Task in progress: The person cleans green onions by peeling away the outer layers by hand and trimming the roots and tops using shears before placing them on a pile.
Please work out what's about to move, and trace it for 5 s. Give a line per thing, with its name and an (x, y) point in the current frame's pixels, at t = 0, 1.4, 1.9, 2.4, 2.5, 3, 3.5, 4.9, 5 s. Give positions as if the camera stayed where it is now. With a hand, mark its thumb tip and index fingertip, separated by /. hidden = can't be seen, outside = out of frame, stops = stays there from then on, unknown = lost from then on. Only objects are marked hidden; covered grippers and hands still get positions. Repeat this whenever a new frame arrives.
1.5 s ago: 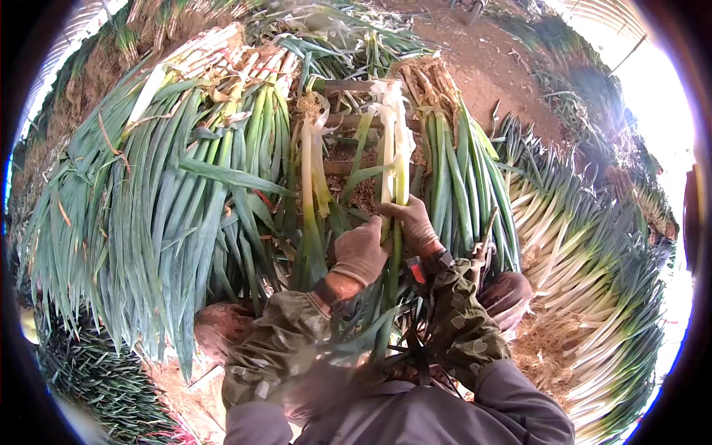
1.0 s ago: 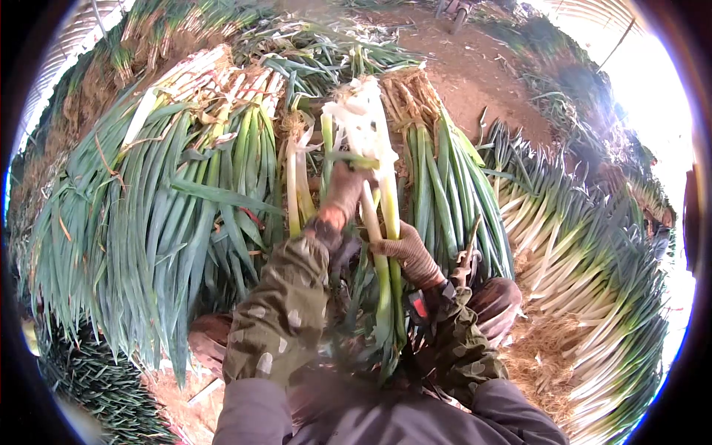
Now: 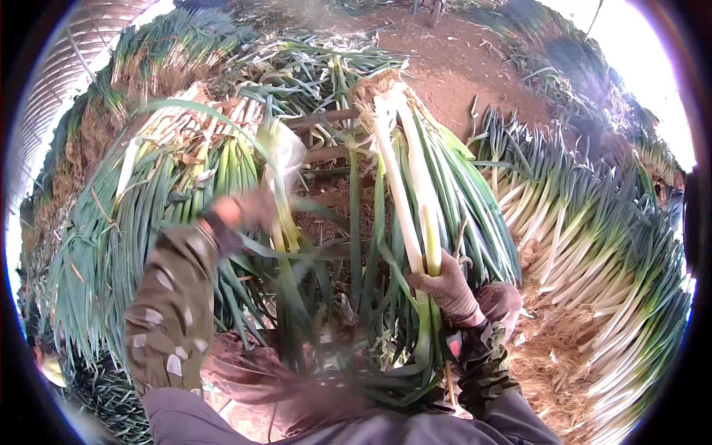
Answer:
pair of long green onions: (425, 261) (386, 264) (356, 260) (351, 272) (349, 269) (369, 285) (409, 264) (441, 306) (436, 297)
loose onion skin and leaves: hidden hidden hidden hidden (322, 231) (305, 210) (246, 155) hidden hidden
left hand: (288, 180)/(288, 156) (380, 204)/(369, 206) (341, 203)/(327, 211) (325, 198)/(310, 212) (324, 201)/(311, 210) (255, 140)/(256, 132) (251, 170)/(248, 164) (214, 119)/(212, 121) (276, 193)/(263, 184)
right hand: (410, 278)/(415, 263) (379, 284)/(396, 268) (353, 294)/(368, 278) (344, 294)/(367, 276) (340, 295)/(365, 276) (354, 308)/(374, 283) (395, 281)/(401, 263) (426, 332)/(430, 313) (422, 320)/(425, 299)

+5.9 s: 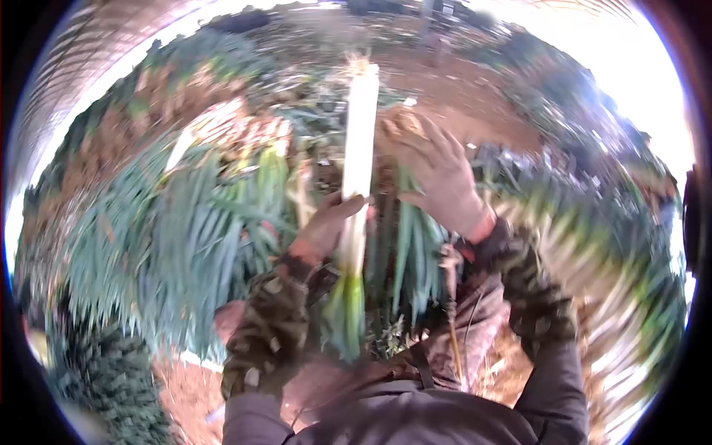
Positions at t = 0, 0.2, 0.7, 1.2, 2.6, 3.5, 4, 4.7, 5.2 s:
pair of long green onions: (353, 250) (414, 277) hidden hidden hidden hidden hidden hidden hidden
green onion with bushy roots: (303, 200) (303, 200) (303, 200) (306, 230) (350, 232) (421, 223) (407, 226) (391, 248) (636, 211)
short yellowish green onion: hidden hidden hidden (316, 225) (323, 222) (360, 252) (322, 79) hidden hidden
left hand: (364, 199)/(370, 202) (434, 245)/(433, 246) (315, 217)/(311, 215) (317, 243)/(302, 243) (334, 191)/(334, 184) (361, 208)/(353, 188) (409, 188)/(390, 181) (409, 210)/(408, 204) (360, 168)/(326, 148)
right hand: (404, 197)/(394, 149) (461, 166)/(442, 157) (642, 285)/(646, 279) (613, 321)/(617, 318) (350, 226)/(348, 243) (414, 225)/(409, 241) (400, 234)/(397, 247) (414, 192)/(383, 178) (621, 219)/(624, 209)

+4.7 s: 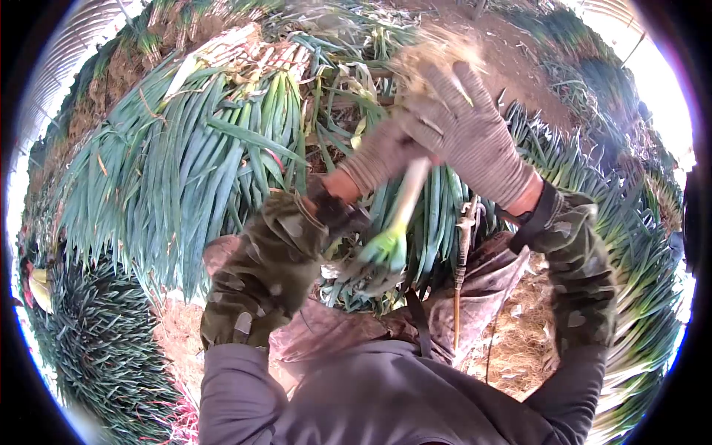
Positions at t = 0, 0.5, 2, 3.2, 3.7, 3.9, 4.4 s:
green onion with bushy roots: (409, 195) (664, 233) hidden hidden hidden hidden hidden
long-tipped metal trimming tool: (466, 226) (466, 226) (466, 226) (433, 211) (439, 210) (436, 221) (505, 181)
handful of leaf scraps: (350, 117) (369, 115) (381, 60) hidden hidden hidden hidden
bundle of unpeeled green onions: (445, 200) (445, 200) (445, 200) (444, 146) stops
leafy green onion: hidden hidden hidden (397, 119) (380, 127) (378, 131) (381, 138)
left hand: (437, 153)/(436, 146) (383, 98)/(345, 73) (388, 96)/(381, 82) (368, 170)/(368, 172) (354, 196)/(347, 168) (381, 167)/(373, 148) (381, 163)/(369, 149)
right hand: (446, 132)/(411, 108) (647, 233)/(653, 223) (518, 156)/(527, 138) (426, 231)/(441, 201) (429, 223)/(452, 198) (429, 250)/(458, 220) (479, 221)/(483, 198)

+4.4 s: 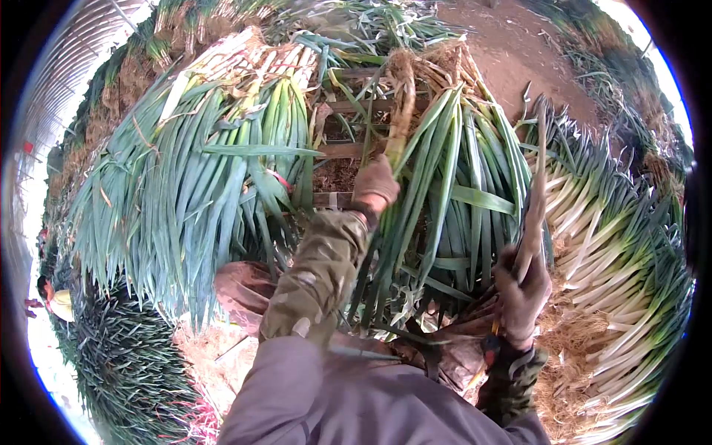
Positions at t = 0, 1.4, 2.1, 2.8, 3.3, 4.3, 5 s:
long-tipped metal trimming tool: (532, 228) (369, 254) (366, 202) (362, 138) (367, 186) (379, 160) (399, 193)
leafy green onion: (393, 156) (352, 186) (352, 189) (356, 185) (349, 185) (307, 184) (317, 179)
left hand: (395, 183)/(381, 166) (351, 199)/(353, 203) (347, 199)/(347, 207) (349, 203)/(348, 206) (360, 210)/(347, 205) (311, 190)/(312, 191) (370, 181)/(372, 181)
right hand: (496, 275)/(504, 248) (378, 293)/(388, 258) (375, 234)/(384, 208) (362, 154)/(374, 147) (373, 213)/(383, 202) (383, 195)/(391, 179) (401, 225)/(410, 212)

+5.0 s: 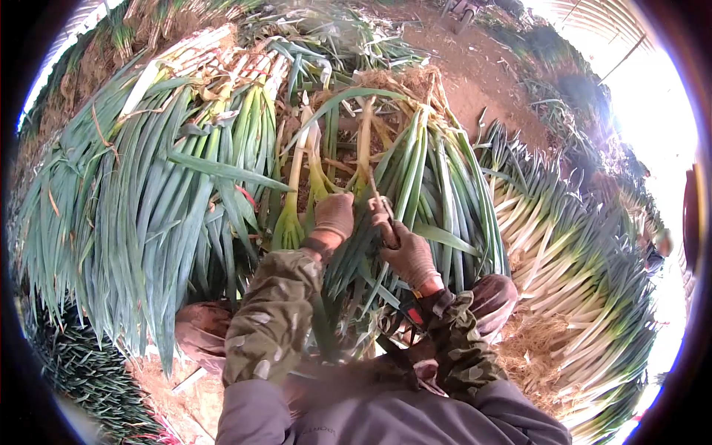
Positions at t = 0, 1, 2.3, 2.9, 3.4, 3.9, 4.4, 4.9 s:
long-tipped metal trimming tool: (380, 217) (376, 213) (368, 176) (359, 237) (450, 208) (436, 228) (379, 299) (361, 285)
leafy green onion: (362, 178) (358, 179) (345, 198) (293, 188) (315, 192) stops
slender green onion: hidden hidden (425, 130) (425, 130) (424, 138) (390, 161) (346, 230) (343, 238)
left hand: (347, 204)/(348, 203) (357, 197)/(357, 192) (354, 212)/(338, 204) (302, 198)/(285, 197) (403, 205)/(387, 183) (385, 204)/(376, 192) (341, 289)/(337, 280) (338, 286)/(341, 285)
right hand: (384, 250)/(391, 236) (387, 240)/(396, 227) (377, 202)/(384, 191) (378, 269)/(376, 244) (449, 248)/(453, 232) (438, 263)/(446, 232) (389, 335)/(403, 294) (372, 319)/(384, 278)

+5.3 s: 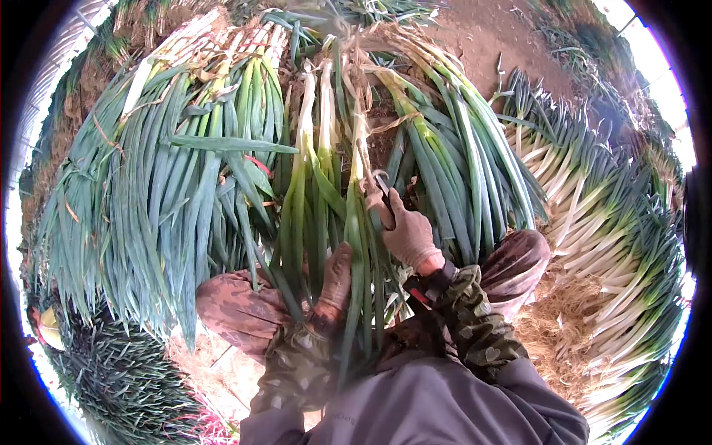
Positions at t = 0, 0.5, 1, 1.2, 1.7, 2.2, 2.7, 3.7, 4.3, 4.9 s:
long-tipped metal trimming tool: (376, 197) (373, 139) (384, 135) (390, 190) (387, 263) (382, 180) (388, 156) (378, 155) (383, 256) (461, 171)
slender green onion: (356, 191) (358, 186) (355, 181) (358, 183) (352, 188) (351, 195) (338, 198) (352, 198) (337, 209) (297, 196)
left hand: (345, 247)/(354, 247) (348, 245)/(356, 247) (348, 236)/(348, 234) (348, 235)/(350, 234) (341, 232)/(360, 238) (354, 248)/(355, 242) (339, 251)/(327, 239) (348, 251)/(336, 242) (332, 246)/(320, 238) (399, 231)/(379, 197)
right hand: (387, 223)/(396, 189) (378, 156)/(390, 138) (387, 161)/(396, 142) (398, 223)/(406, 190) (398, 295)/(410, 251) (395, 213)/(404, 179) (397, 190)/(402, 159) (385, 179)/(396, 162) (402, 291)/(404, 243) (463, 210)/(466, 173)

